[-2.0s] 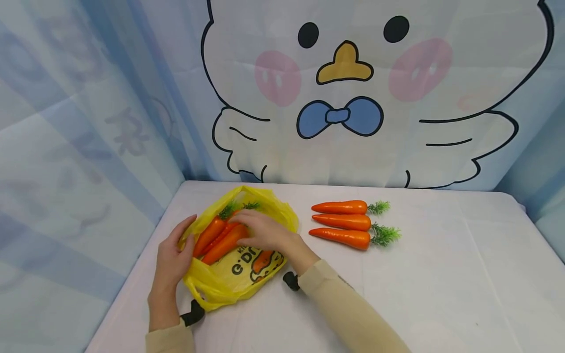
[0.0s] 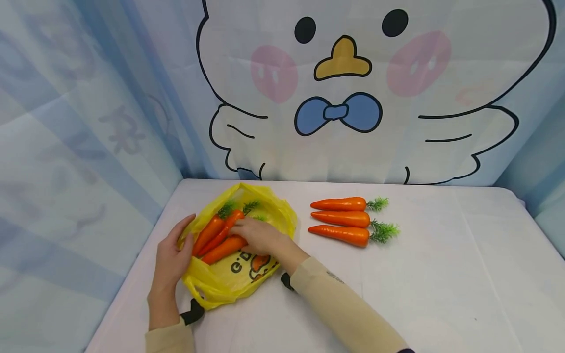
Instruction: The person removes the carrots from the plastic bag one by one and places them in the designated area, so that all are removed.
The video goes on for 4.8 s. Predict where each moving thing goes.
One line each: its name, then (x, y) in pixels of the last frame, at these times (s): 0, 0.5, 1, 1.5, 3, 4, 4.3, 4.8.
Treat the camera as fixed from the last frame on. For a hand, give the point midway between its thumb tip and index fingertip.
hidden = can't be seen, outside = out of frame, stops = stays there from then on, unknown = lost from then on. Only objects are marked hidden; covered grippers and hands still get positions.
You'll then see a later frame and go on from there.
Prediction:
orange toy carrot: (226, 247) (229, 246) (234, 238) (259, 230) (334, 243) (340, 246) (340, 247) (341, 251)
right hand: (236, 241) (241, 239) (252, 233) (274, 227) (345, 243) (351, 248) stops

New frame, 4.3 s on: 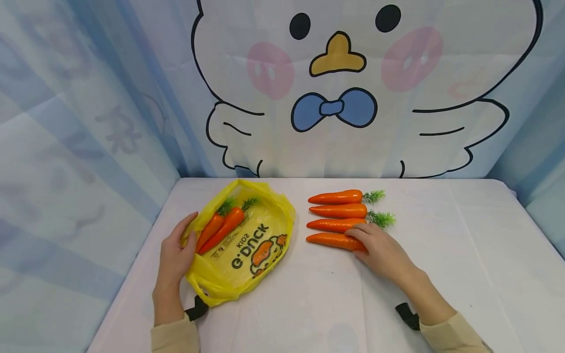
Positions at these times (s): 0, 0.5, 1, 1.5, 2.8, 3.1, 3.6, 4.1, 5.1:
right hand: (350, 242) (350, 244) (353, 243) (353, 243) (344, 231) (329, 226) (301, 218) (271, 219) (241, 223)

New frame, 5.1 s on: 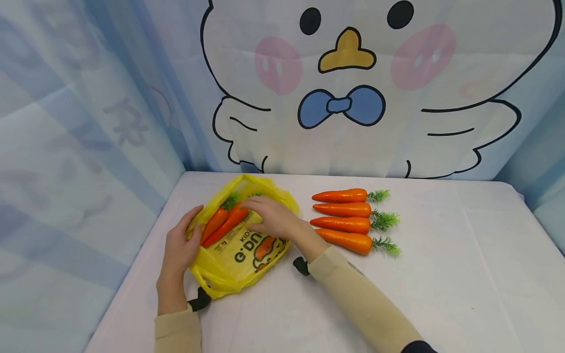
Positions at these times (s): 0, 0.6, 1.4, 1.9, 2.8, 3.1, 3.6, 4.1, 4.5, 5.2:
slender red-orange toy carrot: (229, 225) (227, 225) (226, 226) (233, 233) (242, 243) (240, 241) (240, 229) (261, 212) (294, 203) (341, 195)
left hand: (206, 214) (205, 214) (204, 214) (202, 214) (201, 213) (202, 214) (200, 215) (194, 214) stops
right hand: (245, 218) (237, 218) (237, 218) (242, 221) (252, 233) (252, 232) (253, 223) (275, 209) (307, 202) (355, 196)

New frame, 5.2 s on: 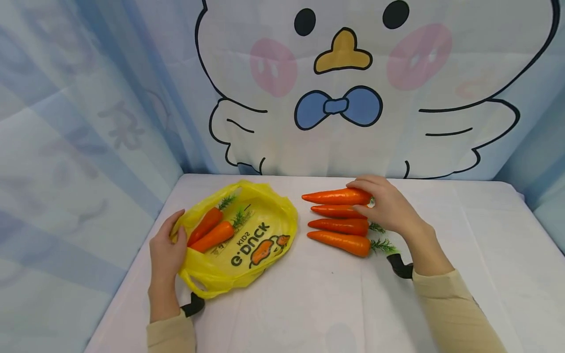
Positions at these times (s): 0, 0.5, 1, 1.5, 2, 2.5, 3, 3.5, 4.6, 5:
slender red-orange toy carrot: (339, 197) (369, 197) (396, 203) (406, 208) (407, 210) (408, 211) stops
right hand: (352, 198) (380, 199) (405, 204) (416, 208) (416, 211) (417, 211) (418, 209) (411, 203) (349, 196) (323, 193)

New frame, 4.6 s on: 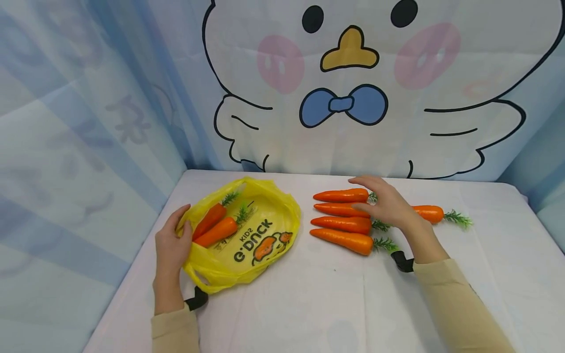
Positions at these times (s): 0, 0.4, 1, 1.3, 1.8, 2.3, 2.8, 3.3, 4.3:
orange toy carrot: (216, 232) (216, 232) (216, 232) (216, 232) (216, 232) (216, 232) (216, 232) (217, 234) (227, 238)
right hand: (352, 194) (327, 191) (299, 194) (281, 198) (255, 204) (234, 216) (226, 225) (225, 231) (237, 232)

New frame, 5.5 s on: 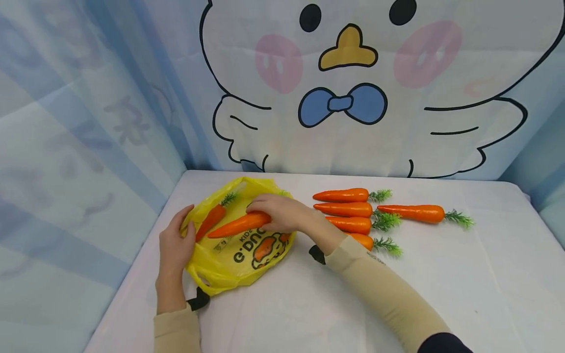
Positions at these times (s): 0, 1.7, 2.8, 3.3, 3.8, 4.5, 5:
orange toy carrot: (241, 225) (334, 207) (399, 212) (420, 219) (430, 226) (428, 232) (427, 232)
right hand: (256, 220) (345, 208) (409, 215) (433, 223) (441, 229) (441, 233) (440, 234)

